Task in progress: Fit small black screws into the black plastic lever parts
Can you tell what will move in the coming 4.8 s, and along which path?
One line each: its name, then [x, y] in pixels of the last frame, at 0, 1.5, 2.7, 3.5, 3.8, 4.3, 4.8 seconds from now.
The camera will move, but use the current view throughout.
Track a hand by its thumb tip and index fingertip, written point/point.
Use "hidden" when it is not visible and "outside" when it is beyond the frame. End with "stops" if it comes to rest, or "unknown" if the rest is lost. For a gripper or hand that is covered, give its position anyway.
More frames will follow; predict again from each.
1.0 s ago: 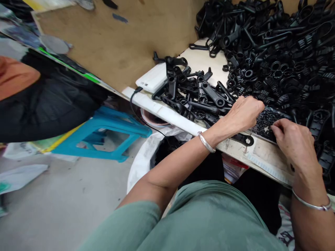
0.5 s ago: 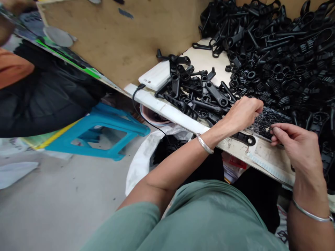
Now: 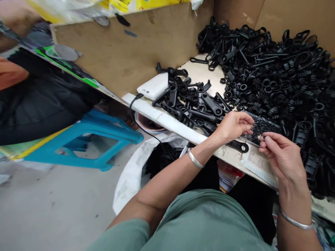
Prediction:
black plastic lever with ring end: [239, 146] [239, 146] hidden [241, 148] [245, 150] [247, 152] [248, 153]
left hand: [250, 128]/[254, 126] [259, 138]/[255, 135] [264, 142]/[257, 139] [238, 146]/[243, 145] [235, 148]/[239, 150] [240, 147]/[244, 150] [241, 148]/[245, 153]
right hand: [264, 138]/[264, 134] [264, 142]/[265, 140] [259, 144]/[261, 142] [257, 148]/[254, 149] [255, 152]/[252, 154] [256, 156]/[254, 157] [252, 155]/[250, 157]

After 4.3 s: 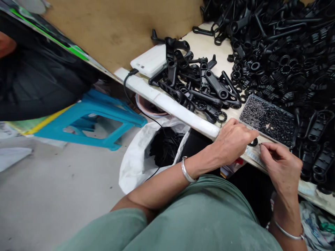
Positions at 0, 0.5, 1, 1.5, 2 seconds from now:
left hand: [246, 136]/[249, 140] [246, 137]/[250, 142] [248, 136]/[250, 142] [242, 144]/[250, 139] [242, 145]/[250, 141]
right hand: [263, 146]/[260, 148] [258, 146]/[255, 148] [257, 145]/[253, 147] [262, 146]/[259, 148] [256, 149]/[252, 149]

